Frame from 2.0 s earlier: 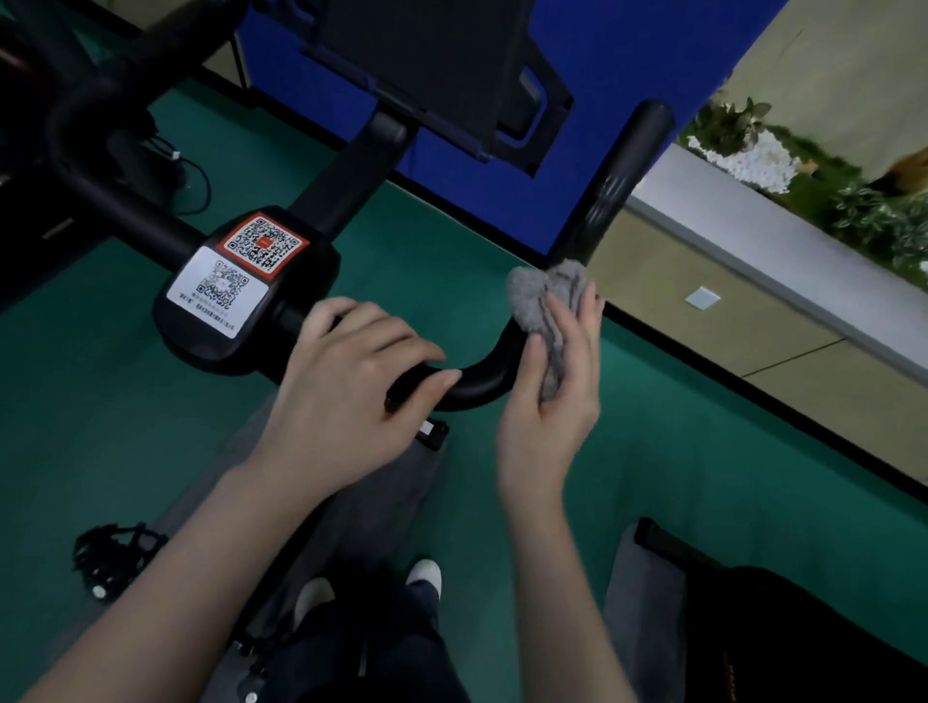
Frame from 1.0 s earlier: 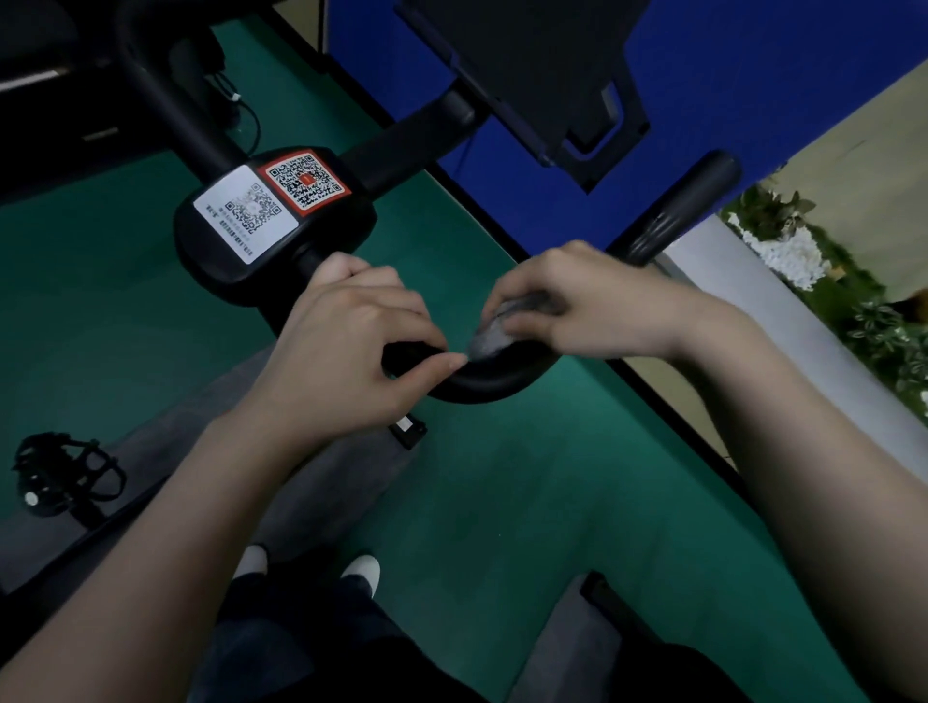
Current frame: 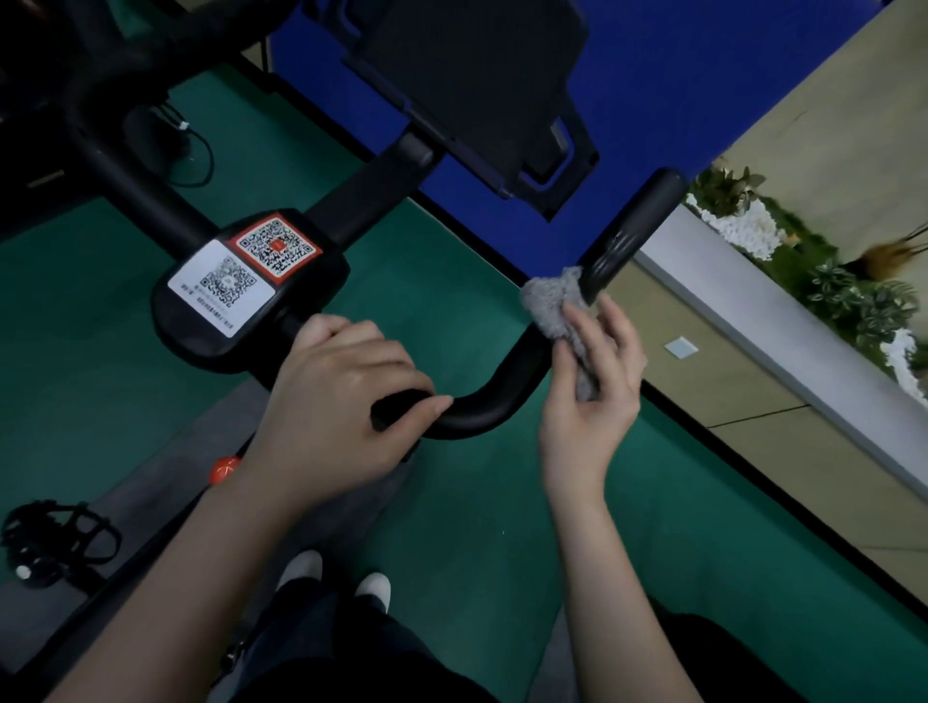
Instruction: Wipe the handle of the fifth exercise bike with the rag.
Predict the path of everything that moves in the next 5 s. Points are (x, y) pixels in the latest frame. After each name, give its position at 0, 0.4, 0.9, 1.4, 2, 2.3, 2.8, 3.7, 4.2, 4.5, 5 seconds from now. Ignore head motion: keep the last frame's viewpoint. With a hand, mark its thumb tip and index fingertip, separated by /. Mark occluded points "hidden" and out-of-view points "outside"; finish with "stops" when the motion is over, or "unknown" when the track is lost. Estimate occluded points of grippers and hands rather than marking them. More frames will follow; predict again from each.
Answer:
gray rag: (560, 315) (588, 346) (590, 332) (559, 292) (541, 278) (536, 285) (606, 267) (585, 308) (640, 257) (672, 236) (685, 196)
left hand: (452, 388)/(433, 401) (448, 386)/(426, 397) (447, 385)/(425, 392) (550, 371)/(521, 334) (548, 361)/(530, 314) (549, 360)/(531, 316) (551, 361)/(535, 318) (594, 316)/(570, 260) (583, 319)/(572, 270) stops
right hand: (560, 343)/(568, 309) (574, 357)/(605, 336) (569, 331)/(597, 320) (568, 325)/(562, 290) (548, 266)/(540, 256) (541, 275)/(531, 266) (604, 292)/(609, 266) (587, 280)/(582, 260) (646, 246)/(644, 238) (658, 241)/(677, 231) (668, 215)/(694, 189)

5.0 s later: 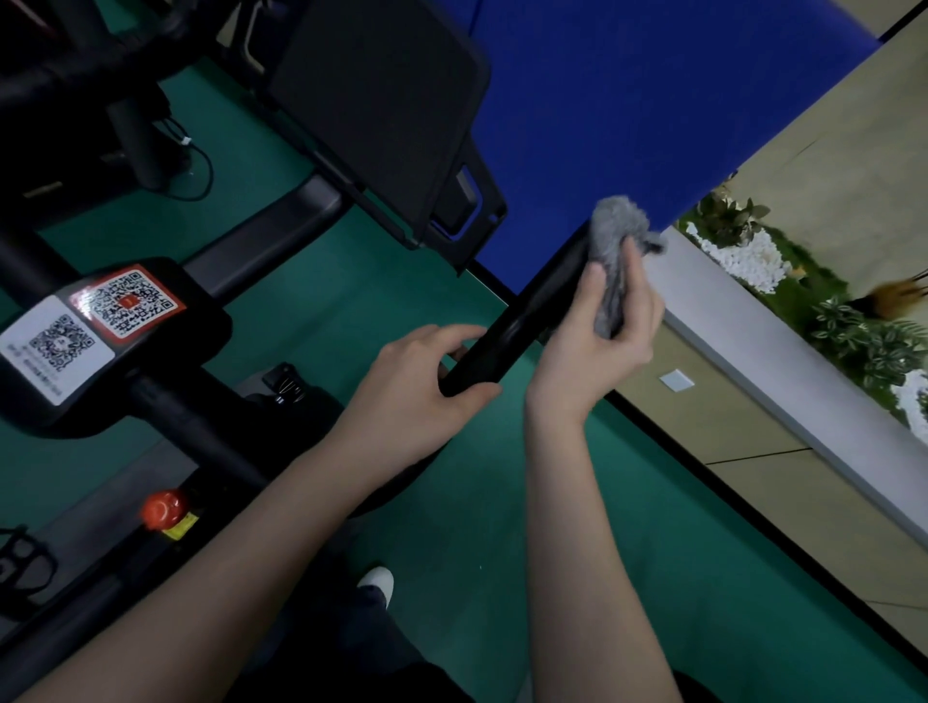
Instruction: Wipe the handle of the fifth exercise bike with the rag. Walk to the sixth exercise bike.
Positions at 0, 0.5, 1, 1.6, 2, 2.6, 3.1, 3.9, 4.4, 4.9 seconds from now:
gray rag: (613, 254) (553, 240) (549, 231) (556, 352) (584, 445) (811, 647) (885, 677) (787, 403) (752, 292) (700, 237)
left hand: (499, 384)/(494, 326) (499, 385)/(492, 327) (501, 384)/(493, 327) (505, 385)/(497, 336) (540, 391)/(531, 327) (687, 581)/(684, 520) (722, 572)/(713, 520) (661, 389)/(639, 363) (639, 327)/(609, 312) (617, 285)/(585, 271)
right hand: (594, 274)/(624, 246) (563, 236)/(538, 234) (561, 234)/(539, 225) (572, 323)/(553, 308) (600, 424)/(602, 407) (815, 633)/(825, 618) (890, 664)/(901, 654) (789, 396)/(785, 385) (751, 281)/(747, 275) (699, 226)/(692, 222)

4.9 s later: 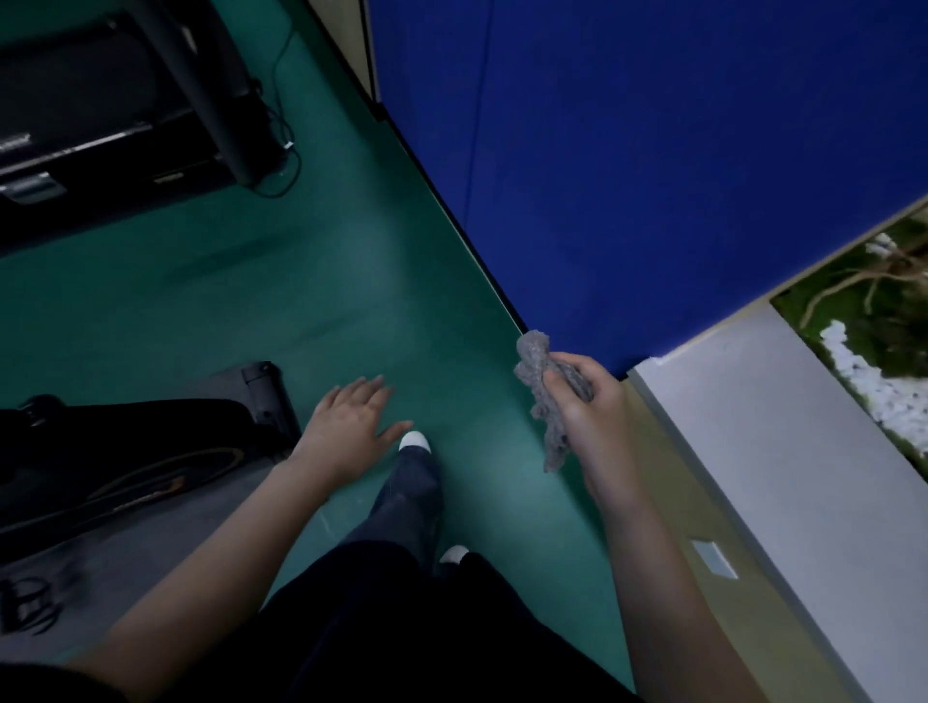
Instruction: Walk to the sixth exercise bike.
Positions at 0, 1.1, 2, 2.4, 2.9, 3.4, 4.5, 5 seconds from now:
gray rag: (545, 388) (384, 87) outside (84, 5) outside outside outside outside
left hand: (409, 418)/(391, 379) (319, 209)/(288, 210) (184, 126)/(154, 143) (104, 131)/(77, 157) (6, 108)/outside outside outside outside
right hand: (545, 368)/(542, 356) (376, 75)/(367, 71) outside outside/(60, 1) outside outside outside outside

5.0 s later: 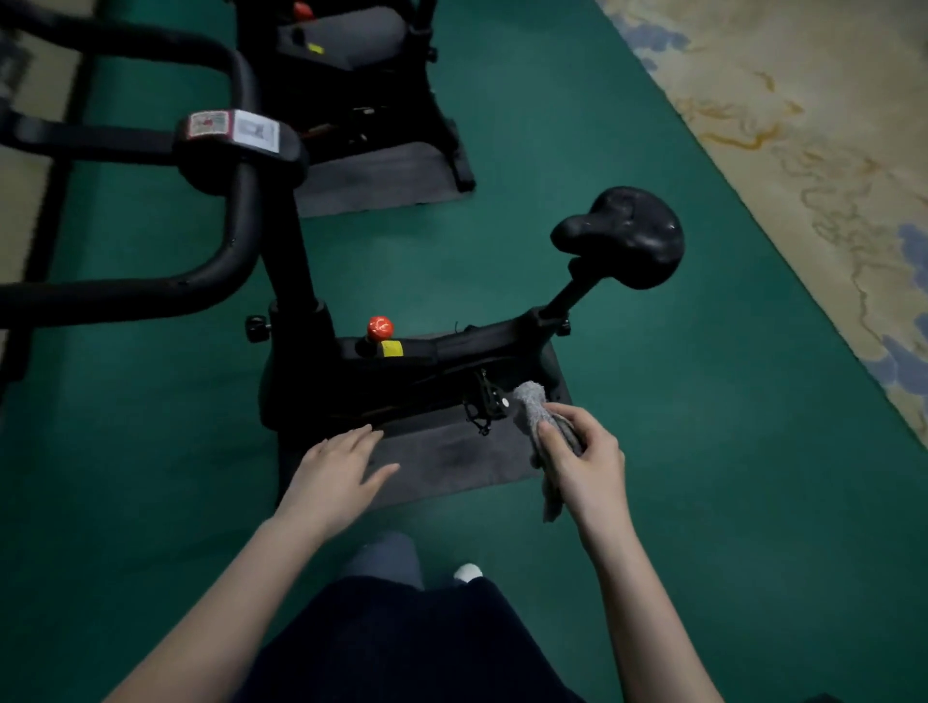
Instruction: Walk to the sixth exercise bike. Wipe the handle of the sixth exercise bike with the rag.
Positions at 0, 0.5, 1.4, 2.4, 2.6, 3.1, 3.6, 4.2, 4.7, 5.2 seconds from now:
gray rag: (541, 432) (432, 348) (306, 213) outside outside outside outside outside outside outside
left hand: (396, 458)/(380, 420) (313, 438)/(284, 414) (226, 415)/(172, 429) outside outside outside outside outside outside outside
right hand: (541, 423)/(536, 410) (433, 349)/(421, 336) (317, 213)/(301, 211) outside outside outside outside outside outside outside

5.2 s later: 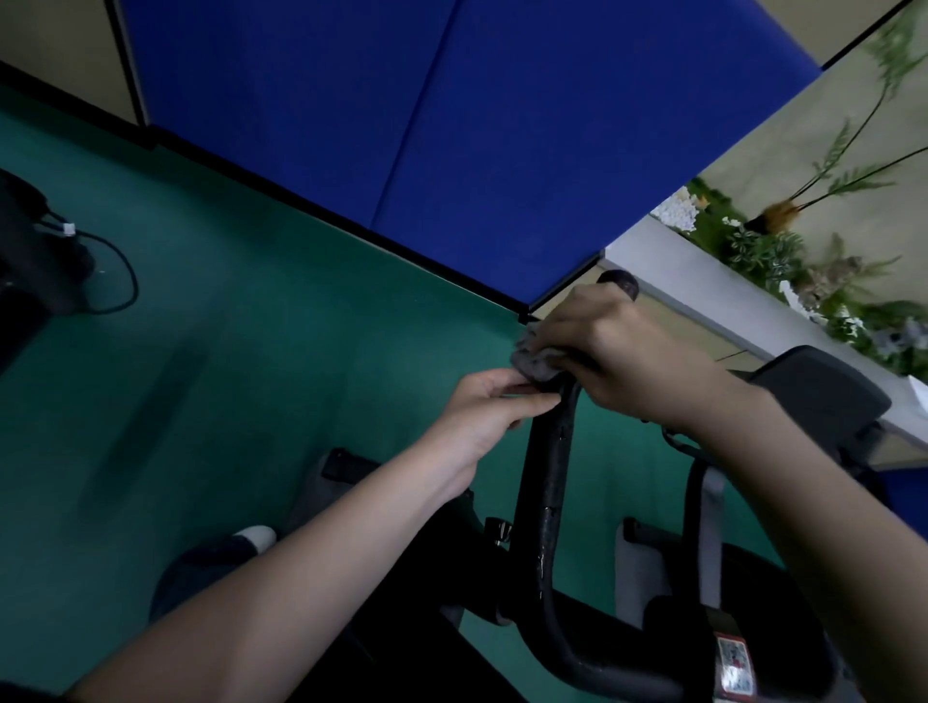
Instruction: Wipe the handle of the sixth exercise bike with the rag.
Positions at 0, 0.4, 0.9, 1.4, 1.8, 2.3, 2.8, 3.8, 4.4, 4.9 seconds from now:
gray rag: (535, 358) (563, 359) (670, 278) (603, 356) (597, 371) (587, 421) (580, 441) (563, 410) (514, 390) (507, 440)
left hand: (561, 399)/(558, 379) (553, 402)/(556, 380) (559, 398)/(556, 380) (550, 399)/(548, 380) (549, 400)/(546, 383) (565, 365)/(569, 355) (563, 365)/(563, 357) (548, 355)/(558, 364) (531, 475)/(537, 460) (537, 474)/(537, 470)
right hand: (555, 349)/(539, 349) (578, 387)/(574, 368) (680, 294)/(685, 264) (613, 330)/(586, 306) (607, 341)/(579, 317) (593, 420)/(599, 408) (580, 437)/(587, 420) (558, 437)/(562, 403) (536, 402)/(515, 404) (506, 435)/(492, 442)

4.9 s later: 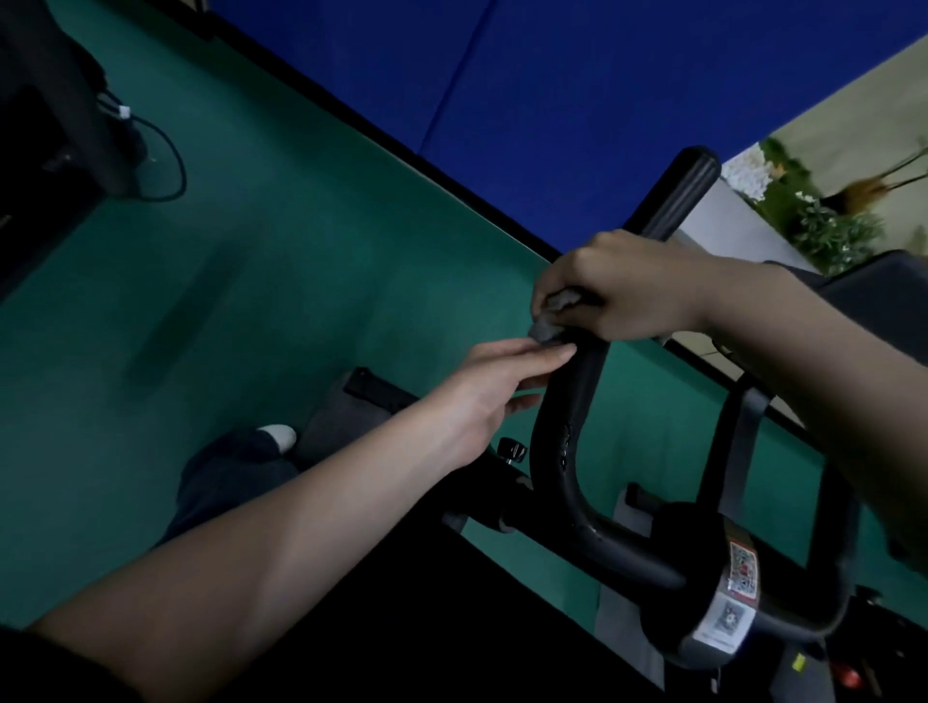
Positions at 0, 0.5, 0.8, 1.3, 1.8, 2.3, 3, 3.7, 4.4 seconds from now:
gray rag: (551, 316) (580, 291) (602, 330) (611, 356) (596, 423) (606, 403) (573, 458) (593, 450) (583, 421)
left hand: (576, 355)/(576, 351) (571, 355)/(577, 346) (564, 359)/(574, 347) (560, 329)/(566, 339) (642, 319)/(651, 312) (646, 327)/(596, 331) stops
right hand: (552, 308)/(535, 318) (607, 314)/(585, 291) (602, 364)/(608, 326) (607, 337)/(587, 316) (599, 370)/(587, 363) (610, 403)/(602, 405) (554, 467)/(578, 455) (601, 433)/(583, 434) (565, 401)/(597, 381)

